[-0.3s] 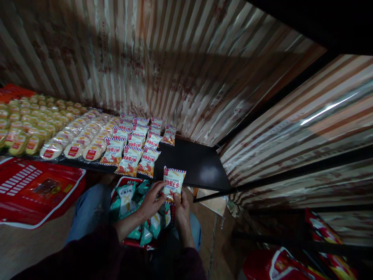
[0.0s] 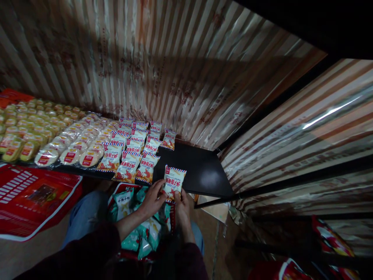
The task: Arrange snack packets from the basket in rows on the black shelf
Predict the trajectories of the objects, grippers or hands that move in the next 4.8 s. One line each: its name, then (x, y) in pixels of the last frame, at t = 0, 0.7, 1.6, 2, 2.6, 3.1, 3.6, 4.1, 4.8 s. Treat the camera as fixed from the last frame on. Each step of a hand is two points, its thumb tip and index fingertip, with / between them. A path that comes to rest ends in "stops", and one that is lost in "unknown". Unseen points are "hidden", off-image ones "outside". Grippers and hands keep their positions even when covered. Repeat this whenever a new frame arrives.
white snack packet with striped edges: (173, 183) (173, 161) (172, 150) (170, 148) (169, 147) (167, 146) stops
left hand: (165, 194)/(167, 181) (173, 175)/(172, 164) (176, 158)/(173, 152) (175, 153)/(170, 149) (174, 155)/(169, 148) (171, 154)/(169, 146) stops
right hand: (176, 191)/(175, 184) (177, 168)/(175, 164) (175, 154)/(175, 152) (174, 153)/(173, 150) (178, 148)/(178, 147) (174, 140)/(174, 139) stops

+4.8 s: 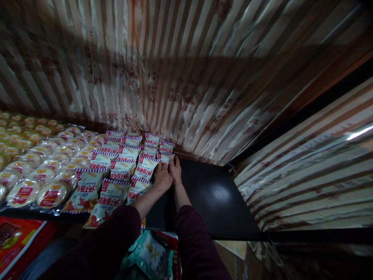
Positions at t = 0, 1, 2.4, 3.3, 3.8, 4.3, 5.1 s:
left hand: (167, 174)/(165, 163) (174, 186)/(175, 181) outside/(109, 248) outside/(110, 254) outside/(112, 260) outside/(116, 264) outside
right hand: (172, 158)/(175, 155) (176, 176)/(177, 171) outside/(141, 275) outside outside outside outside

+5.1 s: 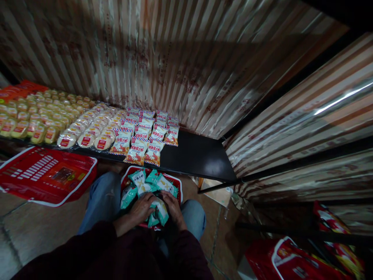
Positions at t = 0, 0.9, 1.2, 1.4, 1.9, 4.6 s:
left hand: (152, 210)/(158, 200) (153, 201)/(155, 195) (153, 195)/(156, 190) (153, 173)/(158, 167) (168, 144)/(168, 135) (155, 112)/(155, 114)
right hand: (164, 196)/(161, 192) (169, 191)/(166, 190) (168, 185)/(165, 183) (169, 168)/(170, 163) (174, 130)/(176, 125) (156, 113)/(157, 115)

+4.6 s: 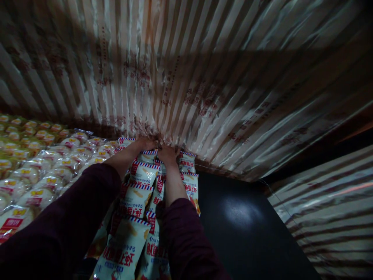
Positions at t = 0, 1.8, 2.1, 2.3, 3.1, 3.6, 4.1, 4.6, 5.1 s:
left hand: (156, 145)/(155, 145) (138, 145)/(138, 145) (139, 149)/(140, 148) (138, 147)/(138, 147) (88, 253)/(99, 222) (84, 257)/(95, 229) (92, 238)/(102, 215) (95, 244)/(96, 218) (91, 245)/(90, 220)
right hand: (157, 147)/(159, 148) (148, 149)/(149, 156) (147, 153)/(149, 158) (147, 155)/(149, 160) (153, 150)/(152, 147) (116, 163)/(121, 152) (120, 158)/(122, 151) (134, 206)/(142, 183) (129, 211)/(137, 189)

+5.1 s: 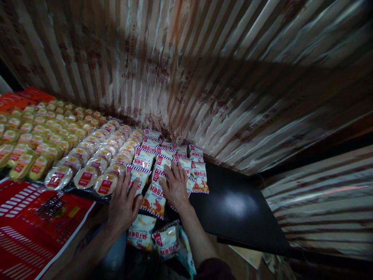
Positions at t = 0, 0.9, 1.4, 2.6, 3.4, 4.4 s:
white snack packet with striped edges: (184, 191) (184, 191) (184, 191) (184, 191) (184, 191) (185, 199)
left hand: (139, 195)/(141, 179) (167, 202)/(172, 186) (165, 200)/(169, 184) (161, 198)/(165, 184) (164, 203)/(167, 187) (158, 221)/(160, 202)
right hand: (161, 179)/(165, 166) (163, 157)/(166, 149) (162, 154)/(164, 146) (179, 175)/(180, 164) (176, 169)/(177, 161) (168, 189)/(167, 176)

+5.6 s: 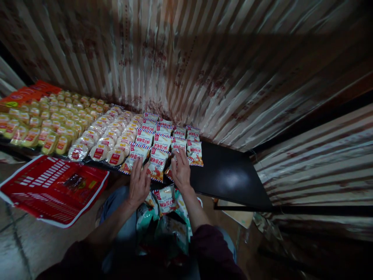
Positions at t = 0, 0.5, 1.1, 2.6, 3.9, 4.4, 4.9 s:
white snack packet with striped edges: (166, 200) (166, 200) (166, 200) (162, 197) (181, 194) (190, 188) (195, 179)
left hand: (149, 176)/(149, 162) (154, 189)/(161, 180) (163, 198)/(169, 188) (158, 217)/(159, 200) (181, 213)/(180, 194) (190, 199)/(187, 187) (197, 187)/(192, 174)
right hand: (174, 159)/(173, 150) (181, 183)/(181, 172) (178, 173)/(182, 162) (171, 202)/(173, 192) (194, 208)/(192, 196) (206, 203)/(201, 192) (208, 189)/(205, 182)

